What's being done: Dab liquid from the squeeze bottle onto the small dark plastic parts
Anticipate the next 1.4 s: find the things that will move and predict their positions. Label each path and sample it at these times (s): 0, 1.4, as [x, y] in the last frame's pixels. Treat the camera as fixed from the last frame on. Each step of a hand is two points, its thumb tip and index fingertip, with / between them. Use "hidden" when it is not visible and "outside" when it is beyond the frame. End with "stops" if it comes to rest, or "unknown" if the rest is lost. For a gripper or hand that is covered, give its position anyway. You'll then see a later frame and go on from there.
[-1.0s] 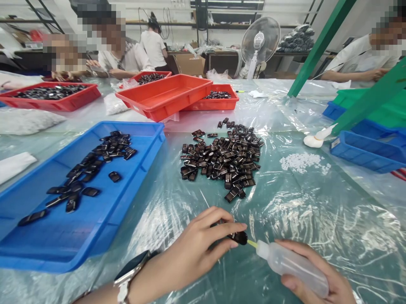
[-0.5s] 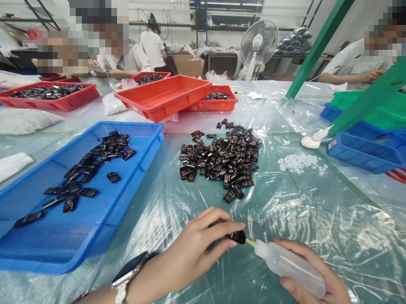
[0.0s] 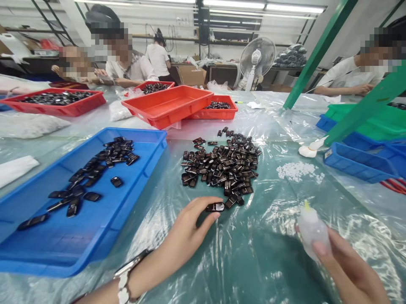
translucent squeeze bottle with yellow nozzle: [313, 231] [292, 212]
small dark plastic part: [215, 207] [231, 230]
left hand: [217, 213]/[223, 202] [229, 233]/[242, 225]
right hand: [310, 238]/[302, 220] [240, 234]/[240, 239]

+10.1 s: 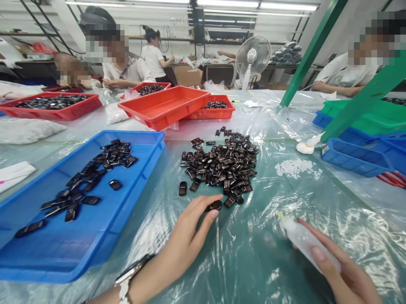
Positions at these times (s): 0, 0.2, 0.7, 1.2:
small dark plastic part: [214, 206] [215, 208] [223, 218] [231, 231]
left hand: [215, 212]/[223, 198] [216, 213]/[222, 203] [223, 224]/[232, 211] [230, 237]/[240, 224]

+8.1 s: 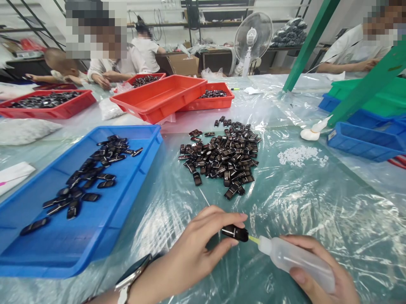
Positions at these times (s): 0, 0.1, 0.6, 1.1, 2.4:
translucent squeeze bottle with yellow nozzle: hidden hidden hidden [307, 221] [289, 208]
small dark plastic part: [235, 232] [235, 232] [235, 232] [207, 193] [219, 208]
left hand: [236, 241]/[249, 218] [235, 240]/[249, 220] [234, 240]/[250, 222] [209, 196]/[219, 189] [218, 213]/[230, 203]

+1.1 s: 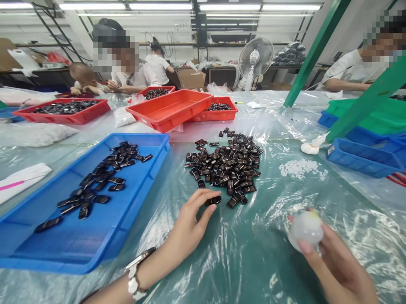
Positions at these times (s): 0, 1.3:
translucent squeeze bottle with yellow nozzle: [306, 231] [290, 217]
small dark plastic part: [213, 200] [224, 215]
left hand: [214, 203]/[224, 196] [223, 220]/[234, 210]
right hand: [298, 231]/[299, 211] [246, 217]/[242, 223]

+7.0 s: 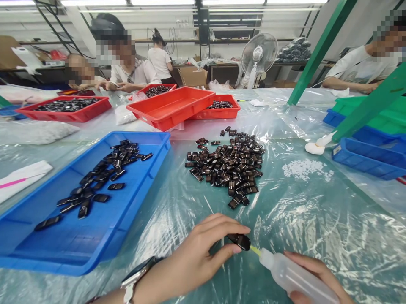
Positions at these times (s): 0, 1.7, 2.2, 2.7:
translucent squeeze bottle with yellow nozzle: hidden hidden [320, 232] [304, 230]
small dark plastic part: [239, 241] [238, 241] [222, 210] [215, 207]
left hand: [241, 250]/[252, 233] [239, 249]/[252, 233] [222, 214]/[233, 205] [218, 210]/[222, 201]

